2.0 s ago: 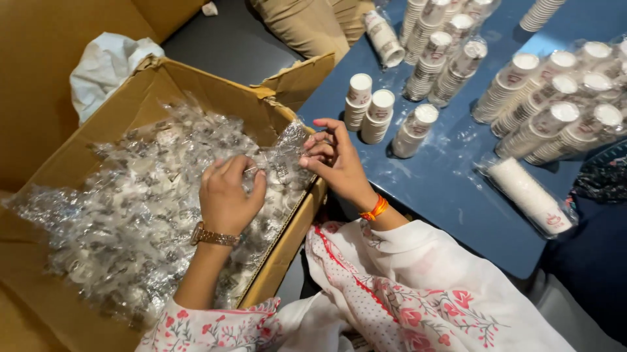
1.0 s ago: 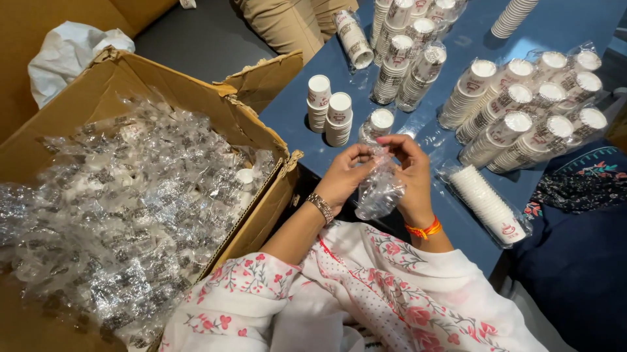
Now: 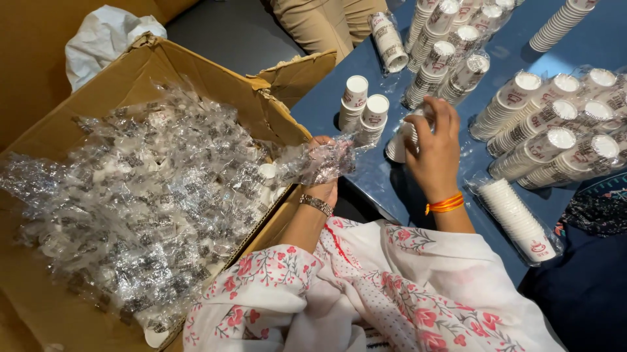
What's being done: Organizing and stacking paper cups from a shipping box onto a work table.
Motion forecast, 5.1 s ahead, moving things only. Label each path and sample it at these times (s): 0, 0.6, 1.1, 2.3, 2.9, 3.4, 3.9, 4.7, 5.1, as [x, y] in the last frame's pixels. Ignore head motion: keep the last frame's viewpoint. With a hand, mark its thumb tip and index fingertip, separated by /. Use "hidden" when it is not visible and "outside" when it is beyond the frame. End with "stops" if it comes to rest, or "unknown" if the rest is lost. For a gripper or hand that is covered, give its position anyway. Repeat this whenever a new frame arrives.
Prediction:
wrapped stack of paper cups: [406, 138] [427, 116] stops
stack of white paper cups: [372, 120] [369, 122] [379, 150] [385, 148] [393, 180] [433, 245] [375, 238] [413, 229] [405, 205]
clear plastic sleeve: [315, 161] [368, 201] [343, 199] [388, 117] [399, 192] [445, 250] [374, 247] [415, 235] [406, 210]
left hand: [342, 148]/[332, 141] [358, 167]/[358, 158] [360, 162]/[352, 151] [367, 138]/[369, 127] [368, 156]/[368, 155] [369, 191]/[374, 191] [387, 191]/[390, 183] [405, 194]/[407, 174] [395, 163]/[382, 137]
right hand: [407, 139]/[408, 120] [357, 128]/[379, 94] [402, 161]/[419, 139] [400, 140]/[394, 135] [398, 157]/[398, 149] [389, 201]/[394, 186] [403, 190]/[394, 181] [415, 189]/[417, 179] [399, 178]/[411, 164]

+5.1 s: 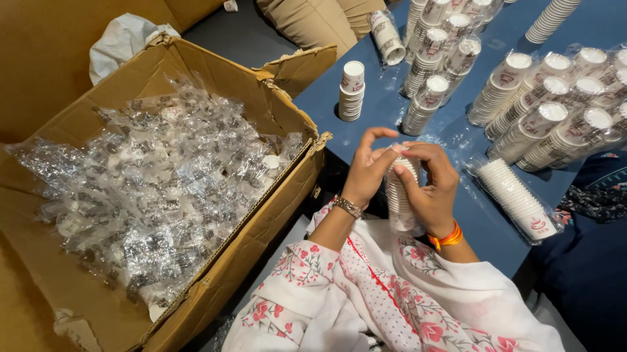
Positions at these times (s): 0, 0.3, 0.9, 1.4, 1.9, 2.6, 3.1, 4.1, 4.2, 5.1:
stack of white paper cups: [403, 194] [402, 195] [438, 133] [428, 136] stops
stack of white paper cups: [352, 91] [352, 91] [352, 91] [386, 137] [383, 151] stops
clear plastic sleeve: [404, 198] [403, 198] [440, 131] [430, 134] stops
clear plastic sleeve: hidden hidden hidden hidden hidden [260, 154] [266, 156] [260, 141] [259, 135] [362, 237]
left hand: [393, 152]/[381, 128] [404, 155]/[403, 155] [375, 127]/[339, 105] [393, 159]/[373, 131] [298, 141]/[291, 126] [263, 190]/[269, 171] [240, 166]/[229, 165] [244, 129]/[244, 129] [249, 127]/[250, 121] [364, 219]/[366, 213]
right hand: [396, 165]/[407, 151] [413, 156]/[416, 138] [413, 154]/[436, 143] [414, 165]/[444, 156] [383, 176]/[418, 159] [271, 167]/[266, 157] [277, 171]/[275, 158] [273, 167]/[268, 133] [287, 164]/[285, 132] [385, 213]/[388, 196]

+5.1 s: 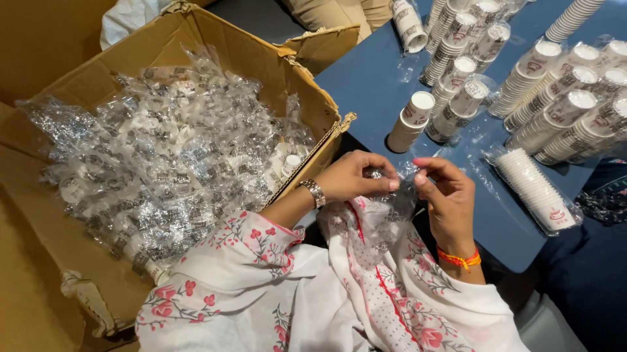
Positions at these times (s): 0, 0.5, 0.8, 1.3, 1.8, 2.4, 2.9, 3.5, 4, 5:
stack of white paper cups: [410, 121] [410, 121] [410, 121] [410, 121] [410, 121] [439, 144] [431, 185] [404, 193] [392, 164] [407, 195]
clear plastic sleeve: [392, 203] [434, 210] [465, 211] [451, 60] [416, 106] [460, 143] [445, 195] [405, 198] [391, 168] [406, 200]
left hand: [395, 185]/[394, 182] [391, 174]/[401, 178] [403, 167]/[411, 165] [416, 72]/[417, 77] [387, 128]/[385, 130] [382, 120]/[390, 124] [394, 133]/[397, 144] [408, 174]/[403, 174] [394, 121]/[389, 136] [418, 154]/[402, 160]
right hand: [418, 178]/[421, 161] [432, 161]/[425, 160] [432, 151]/[426, 150] [454, 94]/[453, 92] [418, 139]/[419, 129] [404, 137]/[402, 130] [405, 142]/[401, 136] [406, 151]/[405, 142] [378, 163]/[403, 132] [420, 148]/[414, 152]

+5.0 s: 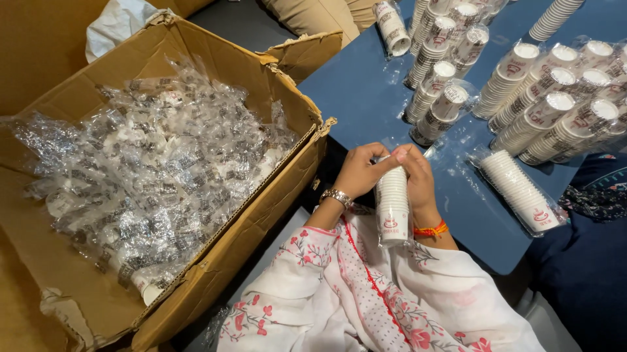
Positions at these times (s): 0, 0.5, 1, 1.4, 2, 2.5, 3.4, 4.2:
stack of white paper cups: [440, 114] [440, 114] [440, 114] [440, 114] [471, 87] [485, 60] hidden hidden
stack of white paper cups: [392, 200] [379, 168] [399, 146] [398, 142] [434, 96] [446, 77] hidden hidden
clear plastic sleeve: [442, 112] [442, 112] [442, 112] [442, 112] [473, 85] [487, 58] hidden hidden
clear plastic sleeve: [392, 205] [380, 172] [400, 145] [399, 140] [435, 94] [446, 76] hidden hidden
left hand: [402, 158]/[387, 164] [371, 134]/[377, 145] [377, 147]/[381, 137] [397, 162]/[388, 132] [424, 122]/[412, 86] [430, 105]/[420, 78] [102, 109]/[89, 99] [256, 155]/[257, 145]
right hand: [404, 153]/[398, 157] [373, 173]/[378, 136] [379, 160]/[388, 150] [388, 164]/[395, 147] [424, 128]/[465, 98] [448, 104]/[477, 86] [312, 231]/[309, 226] [217, 72]/[214, 71]

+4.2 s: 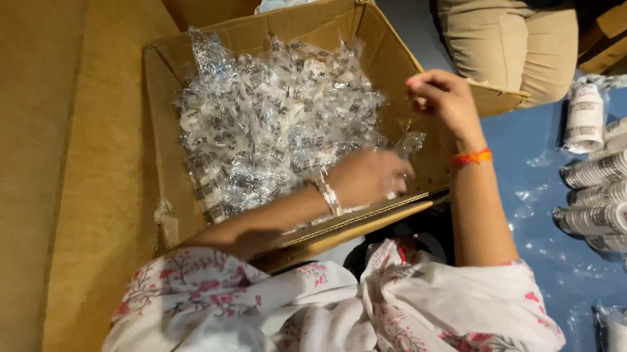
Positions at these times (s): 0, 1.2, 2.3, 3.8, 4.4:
wrapped stack of paper cups: hidden hidden [486, 128] [583, 156] [583, 156]
left hand: [403, 187]/[407, 176] [351, 161]/[367, 153] [374, 152]/[374, 151] [350, 209]/[358, 179] [337, 166]/[353, 162]
right hand: [416, 87]/[413, 84] [380, 160]/[375, 158] [497, 144]/[520, 125] [477, 122]/[493, 95] [398, 153]/[395, 144]

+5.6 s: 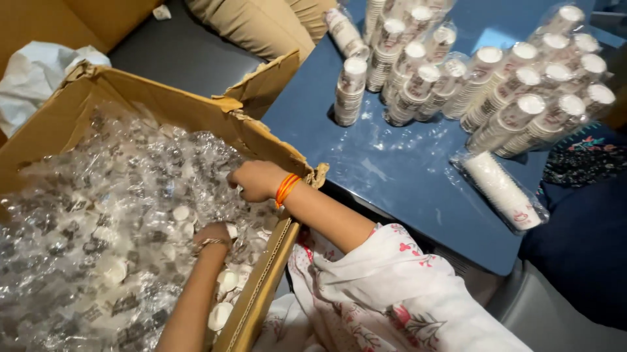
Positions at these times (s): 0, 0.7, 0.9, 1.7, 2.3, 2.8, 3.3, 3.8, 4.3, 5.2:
bunch of loose paper cups: [229, 232] [352, 159] [368, 161] [359, 162] [353, 154] [369, 153] [377, 153] [378, 167] stops
left hand: [223, 235]/[220, 229] [363, 154]/[352, 131] [378, 157]/[363, 137] [359, 149]/[346, 137] [355, 137]/[342, 130] [367, 144]/[369, 134] [386, 159]/[375, 138] [386, 183]/[370, 158] [301, 127]/[299, 123] [271, 210]/[270, 189]
right hand: [247, 194]/[235, 187] [357, 168]/[359, 127] [376, 170]/[386, 141] [396, 187]/[388, 157] [402, 159]/[409, 139] [368, 187]/[380, 160] [384, 174]/[396, 145] [375, 192]/[393, 144] [370, 189]/[384, 153] [369, 184]/[382, 149]

